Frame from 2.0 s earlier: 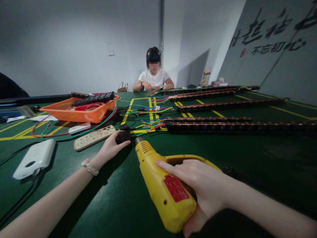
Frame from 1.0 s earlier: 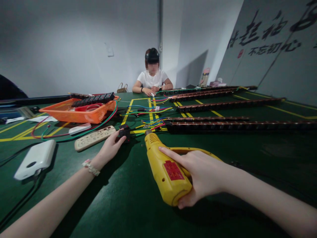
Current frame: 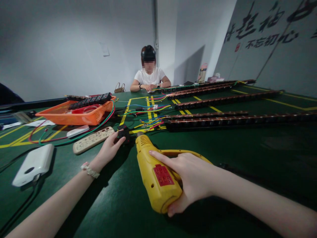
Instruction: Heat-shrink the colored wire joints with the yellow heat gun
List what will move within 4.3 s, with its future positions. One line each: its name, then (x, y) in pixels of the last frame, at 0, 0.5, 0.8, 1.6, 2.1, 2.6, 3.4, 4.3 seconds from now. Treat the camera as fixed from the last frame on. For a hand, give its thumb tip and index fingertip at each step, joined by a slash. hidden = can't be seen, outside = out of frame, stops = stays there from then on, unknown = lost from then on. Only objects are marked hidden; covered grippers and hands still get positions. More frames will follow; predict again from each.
yellow heat gun: (159, 171) (171, 167) (170, 167) (169, 168) (179, 164) (160, 168) (173, 160) (171, 160)
smartphone in beige patterned case: (93, 140) (93, 140) (93, 140) (93, 140) (93, 140) (93, 140) (100, 136) (80, 127)
left hand: (125, 137)/(126, 132) (125, 137)/(126, 132) (125, 137)/(126, 135) (125, 137)/(127, 132) (126, 137)/(127, 135) (127, 139)/(126, 138) (105, 140)/(100, 133) (70, 120)/(89, 121)
right hand: (174, 214)/(150, 149) (187, 212)/(162, 146) (186, 210)/(161, 146) (190, 208)/(157, 149) (197, 203)/(168, 146) (174, 212)/(151, 149) (186, 196)/(164, 143) (186, 188)/(165, 142)

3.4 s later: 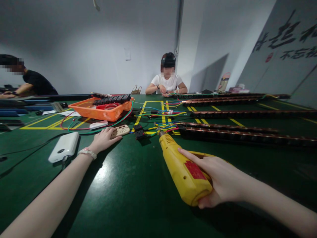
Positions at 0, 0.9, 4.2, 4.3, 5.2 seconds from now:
smartphone in beige patterned case: (117, 132) (105, 122) (142, 173) (142, 169) (112, 123)
left hand: (121, 137)/(117, 129) (99, 114)/(112, 117) (117, 152)/(153, 153) (118, 148)/(156, 151) (103, 112)/(119, 116)
right hand: (199, 208)/(179, 149) (202, 198)/(181, 148) (163, 159)/(148, 154) (161, 159)/(147, 155) (182, 220)/(164, 208)

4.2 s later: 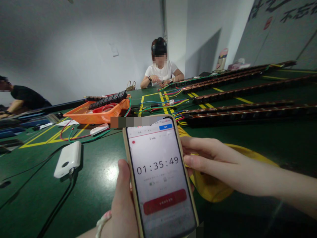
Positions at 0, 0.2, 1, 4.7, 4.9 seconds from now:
smartphone in beige patterned case: (159, 180) (160, 178) (113, 126) (119, 126) (122, 131)
left hand: (125, 160)/(166, 151) (125, 155)/(170, 149) (100, 115)/(119, 117) (121, 130)/(118, 126) (125, 136)/(118, 130)
right hand: (181, 158)/(161, 155) (179, 158)/(161, 156) (219, 227)/(196, 219) unknown

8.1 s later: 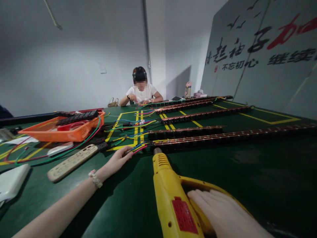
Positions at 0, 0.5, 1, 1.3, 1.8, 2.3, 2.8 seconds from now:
yellow heat gun: (176, 197) (166, 199) (156, 201) (150, 205) (154, 201) (159, 193) (153, 194)
long black and copper rail with colored wires: (218, 138) (213, 138) stops
left hand: (134, 152)/(135, 149) (133, 155)/(132, 154) (130, 149)/(129, 158) (130, 147)/(127, 158) (131, 150)/(128, 159) (132, 150)/(129, 159) (131, 148)/(130, 155)

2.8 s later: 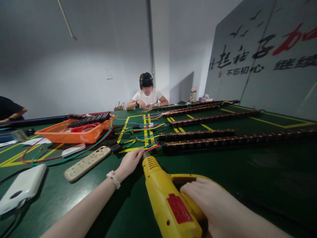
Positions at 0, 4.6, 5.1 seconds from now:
yellow heat gun: (171, 198) (153, 155) (153, 155)
long black and copper rail with colored wires: (227, 142) (248, 109) (248, 109)
left hand: (143, 150)/(142, 157) (173, 113)/(175, 114) (183, 108)/(187, 114)

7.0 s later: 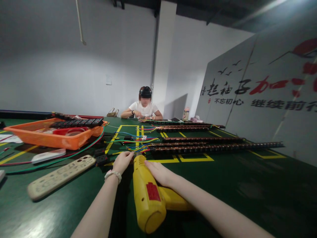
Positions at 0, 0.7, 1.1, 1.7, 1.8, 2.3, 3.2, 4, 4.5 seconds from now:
yellow heat gun: (150, 190) (164, 185) (162, 187) (149, 192) (149, 192) (166, 185) (160, 164) (160, 177) (154, 185)
long black and copper rail with colored wires: (211, 149) (209, 149) (212, 150) (212, 150) (212, 150) (208, 150) (189, 130) (194, 137) (202, 139)
right hand: (144, 160)/(142, 171) (160, 156)/(156, 164) (157, 157)/(154, 166) (144, 160)/(142, 170) (144, 159)/(143, 170) (161, 157)/(158, 167) (160, 162)/(160, 170) (156, 158)/(156, 167) (148, 161)/(150, 173)

